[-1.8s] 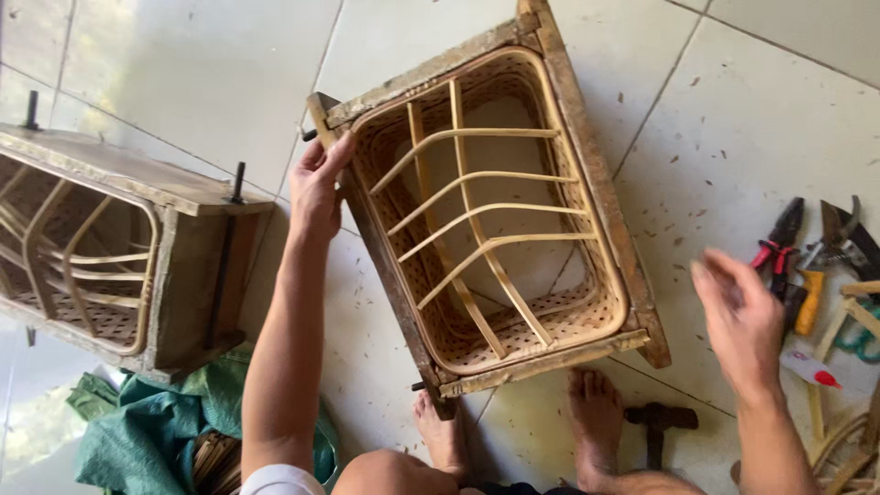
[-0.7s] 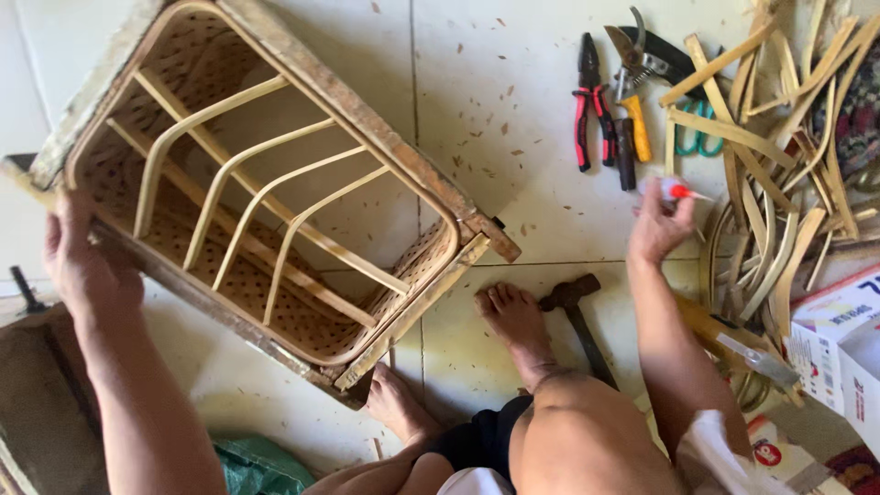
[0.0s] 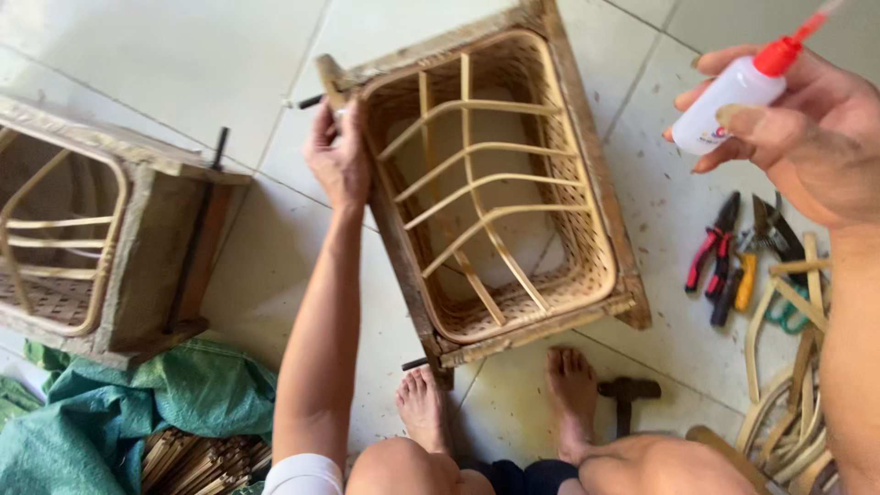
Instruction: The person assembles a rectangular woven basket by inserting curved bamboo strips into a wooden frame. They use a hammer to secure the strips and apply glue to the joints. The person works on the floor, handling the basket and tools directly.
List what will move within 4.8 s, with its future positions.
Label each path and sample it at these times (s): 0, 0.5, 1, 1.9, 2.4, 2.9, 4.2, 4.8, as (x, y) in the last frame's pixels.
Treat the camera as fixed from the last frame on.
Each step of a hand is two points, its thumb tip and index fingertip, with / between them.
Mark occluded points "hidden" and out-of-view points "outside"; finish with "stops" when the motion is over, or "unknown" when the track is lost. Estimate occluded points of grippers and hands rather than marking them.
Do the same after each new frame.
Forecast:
woven bamboo basket in wooden frame: (484, 195) (486, 189) (498, 179) (496, 176) (492, 184) (520, 221) (438, 179) (416, 173)
white glue bottle with red nozzle: (729, 102) (628, 24) (497, 50) (536, 18) (654, 172) (601, 340) (781, 441) (814, 470)
left hand: (352, 95)/(337, 79) (358, 97)/(341, 83) (368, 98)/(347, 85) (370, 100)/(350, 86) (363, 102)/(345, 84) (370, 141)/(352, 136) (401, 327)/(386, 289) (374, 315)/(357, 285)
right hand: (734, 118)/(707, 70) (642, 54)/(622, 7) (534, 69)/(530, 39) (584, 23)/(588, 7) (667, 188)/(659, 174) (596, 354)/(608, 323) (754, 445)/(788, 423) (554, 405)/(567, 384)

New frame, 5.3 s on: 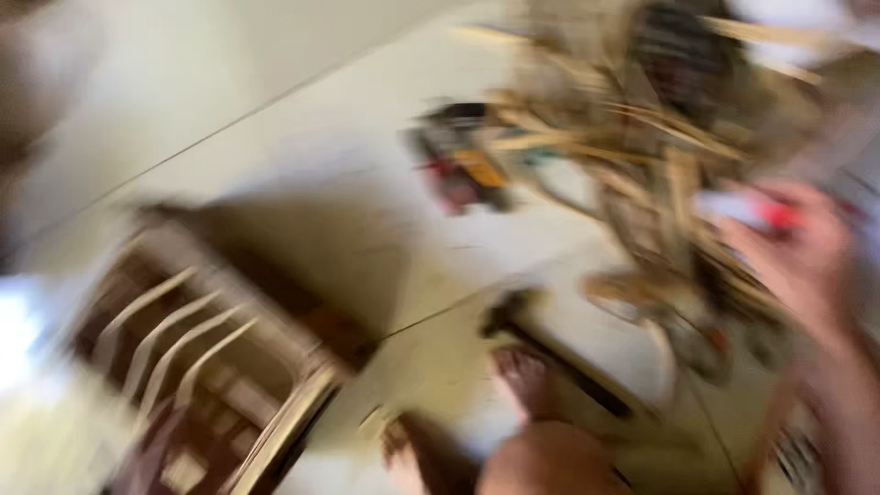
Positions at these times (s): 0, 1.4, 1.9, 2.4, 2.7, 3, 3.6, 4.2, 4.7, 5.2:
woven bamboo basket in wooden frame: (206, 357) (240, 324) (264, 320) (216, 352) stops
white glue bottle with red nozzle: hidden hidden hidden hidden (576, 326) (507, 326) (494, 277) (534, 269) (492, 229) (440, 198)
large scissors with brass-colored handles: hidden (733, 330) (733, 330) (733, 330) (733, 330) (733, 330) (711, 330) (777, 346) (587, 218) (553, 180)
left hand: (255, 405)/(209, 372) (328, 402)/(326, 370) (382, 383)/(381, 354) (573, 373)/(572, 308) (588, 350)/(582, 322) (547, 354)/(540, 329) (509, 275)/(509, 255) (551, 270)/(549, 245) (506, 241)/(503, 228) (452, 197)/(447, 193)
right hand: (719, 225)/(741, 186) outside (834, 461)/(842, 479) (806, 440)/(809, 423) (601, 360)/(590, 326) (737, 304)/(726, 289) (701, 370)/(749, 350) (753, 396)/(788, 358) (587, 289)/(635, 182) (555, 245)/(599, 155)

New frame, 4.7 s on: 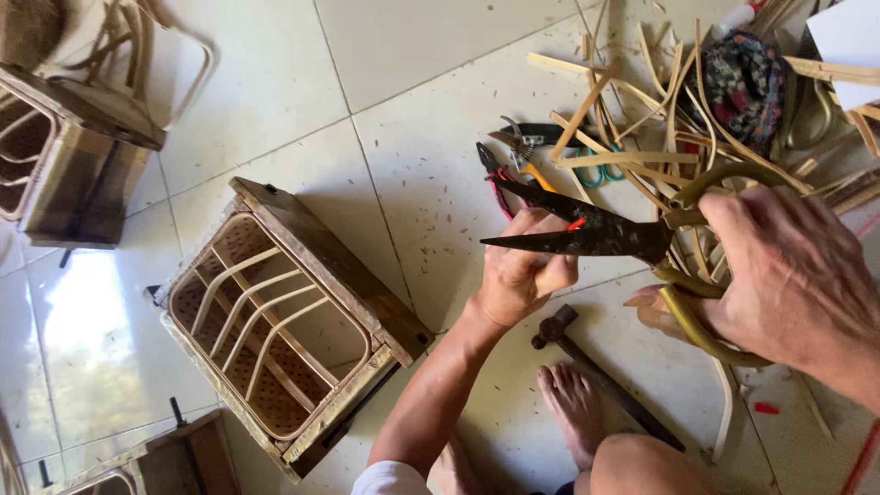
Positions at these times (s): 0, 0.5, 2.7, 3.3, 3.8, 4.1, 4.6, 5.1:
white glue bottle with red nozzle: (561, 237) (515, 201) (571, 256) (543, 298) (465, 294) (454, 269) (429, 256) (408, 269)
large scissors with brass-colored handles: (657, 239) (628, 196) (757, 362) (757, 362) (757, 362) (757, 362) hidden hidden
small green-handled scissors: (600, 165) (600, 165) (600, 165) (600, 165) (600, 165) (600, 165) (598, 184) (482, 253)
left hand: (573, 249)/(572, 235) (527, 201)/(523, 195) (531, 227)/(605, 243) (502, 282)/(572, 284) (461, 297)/(488, 287) (439, 254)/(456, 241) (418, 239)/(425, 218) (389, 245)/(372, 205)
right hand: (651, 309)/(714, 206) (623, 259)/(679, 175) (829, 313)/(830, 305) (562, 263)/(565, 256) (473, 272)/(458, 263) (556, 195)/(554, 189) (587, 189)/(614, 183) (472, 260)/(483, 229)

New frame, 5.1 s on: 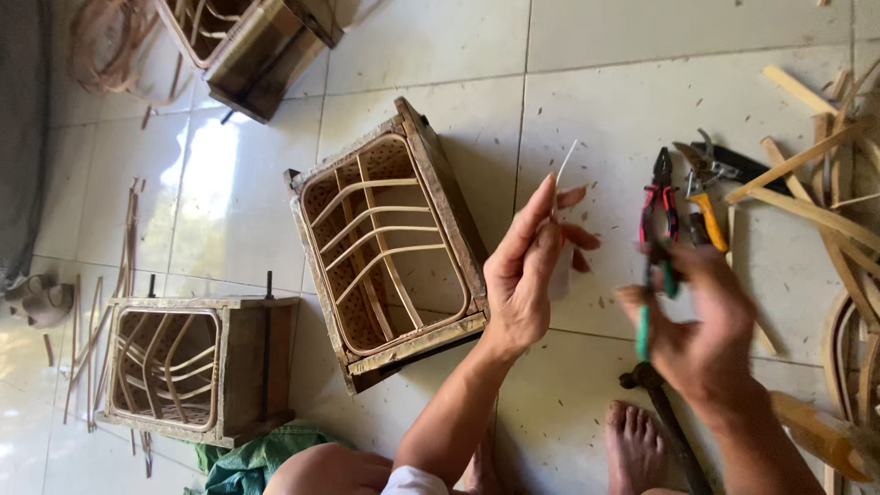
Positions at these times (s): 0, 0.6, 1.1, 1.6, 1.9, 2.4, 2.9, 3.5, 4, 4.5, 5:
woven bamboo basket in wooden frame: (388, 245) (388, 245) (388, 245) (388, 245) (388, 245) (388, 245) (388, 245) (448, 226) stops
white glue bottle with red nozzle: (558, 268) (566, 295) (551, 295) (544, 295) (503, 247) (453, 190) (418, 150) (390, 146) (391, 143) (386, 142) (404, 130)
small green-handled scissors: (652, 286) (609, 276) (597, 279) (599, 284) (646, 279) (625, 277) stops
left hand: (549, 234)/(550, 185) (552, 259)/(557, 202) (538, 263)/(543, 210) (527, 260)/(531, 207) (534, 159)/(543, 125) (419, 185)/(441, 178) (347, 222)/(318, 207) (392, 284)/(355, 255) stops
right hand: (625, 285)/(653, 258) (589, 288)/(615, 256) (579, 293)/(608, 259) (579, 292)/(600, 268) (642, 278)/(659, 273) (472, 232)/(472, 205) (419, 173)/(418, 146) (400, 157)/(387, 137) (398, 150)/(391, 133) (392, 151)/(386, 133) (411, 140)/(405, 123)

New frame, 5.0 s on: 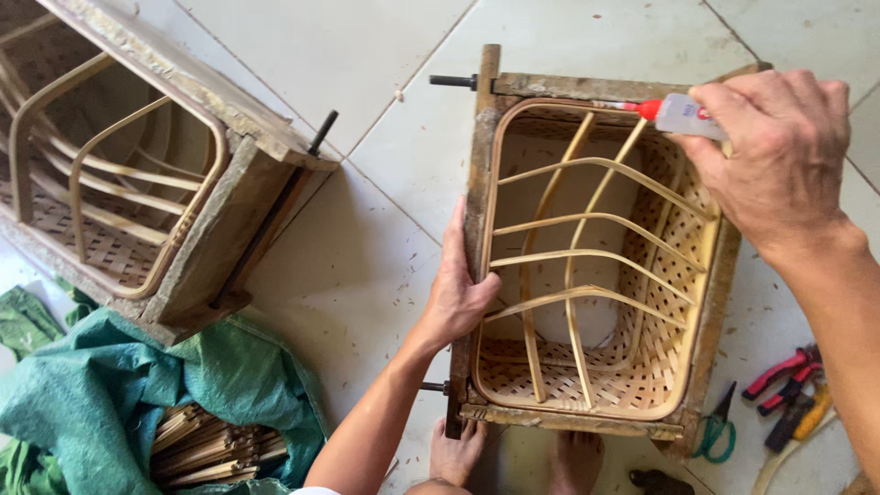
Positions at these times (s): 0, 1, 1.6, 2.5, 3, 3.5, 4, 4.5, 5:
woven bamboo basket in wooden frame: (594, 257) (581, 259) (569, 258) (572, 254) (577, 256) (575, 251) (576, 250) (574, 257) (573, 266)
white glue bottle with red nozzle: (683, 115) (727, 127) (764, 137) (724, 247) (723, 283) (716, 317) (710, 348) (695, 387) (685, 418)
right hand: (674, 135)/(699, 112) (739, 148)/(757, 128) (759, 157)/(791, 138) (726, 248)/(718, 259) (722, 279)/(713, 285) (715, 314)/(707, 320) (708, 350)/(700, 353) (694, 390)/(689, 391) (683, 418)/(680, 421)

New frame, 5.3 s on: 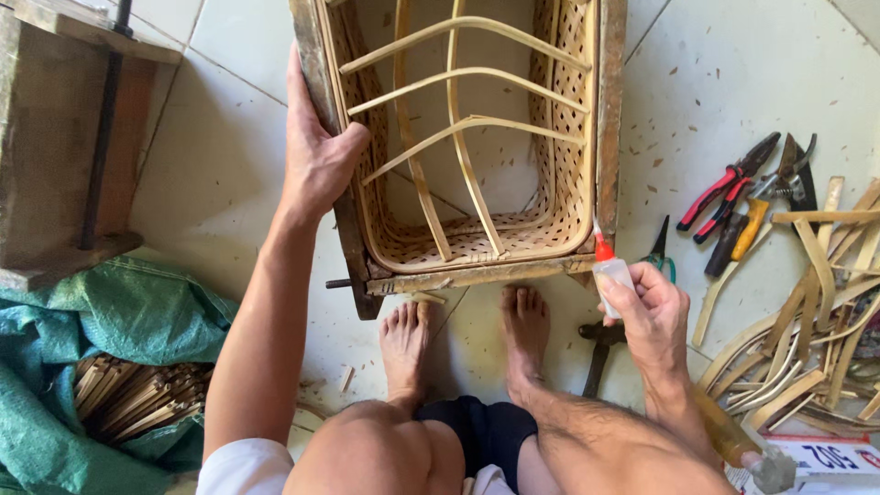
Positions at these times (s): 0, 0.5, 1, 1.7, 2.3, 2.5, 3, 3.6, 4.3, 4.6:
woven bamboo basket in wooden frame: (467, 121) (483, 118) (485, 121) (486, 116) (494, 120) (499, 116) (495, 116) (496, 106) (502, 102) (503, 105)
white glue bottle with red nozzle: (613, 282) (619, 276) (618, 257) (593, 251) (575, 250) (551, 251) (535, 246) (503, 244) (416, 147) (382, 136)
left hand: (355, 127)/(299, 32) (373, 94)/(331, 23) (375, 267)/(329, 216) (397, 268)/(358, 224) (403, 262)/(361, 222) (403, 259)/(361, 220) (408, 257)/(364, 218) (409, 257)/(366, 216) (398, 241)/(374, 210) (399, 240)/(379, 209)
right hand: (608, 282)/(608, 287) (603, 292)/(626, 252) (621, 272)/(625, 237) (603, 268)/(603, 233) (579, 266)/(578, 232) (559, 266)/(557, 231) (536, 263)/(533, 224) (512, 262)/(505, 225) (437, 127)/(405, 112) (399, 117)/(364, 110)

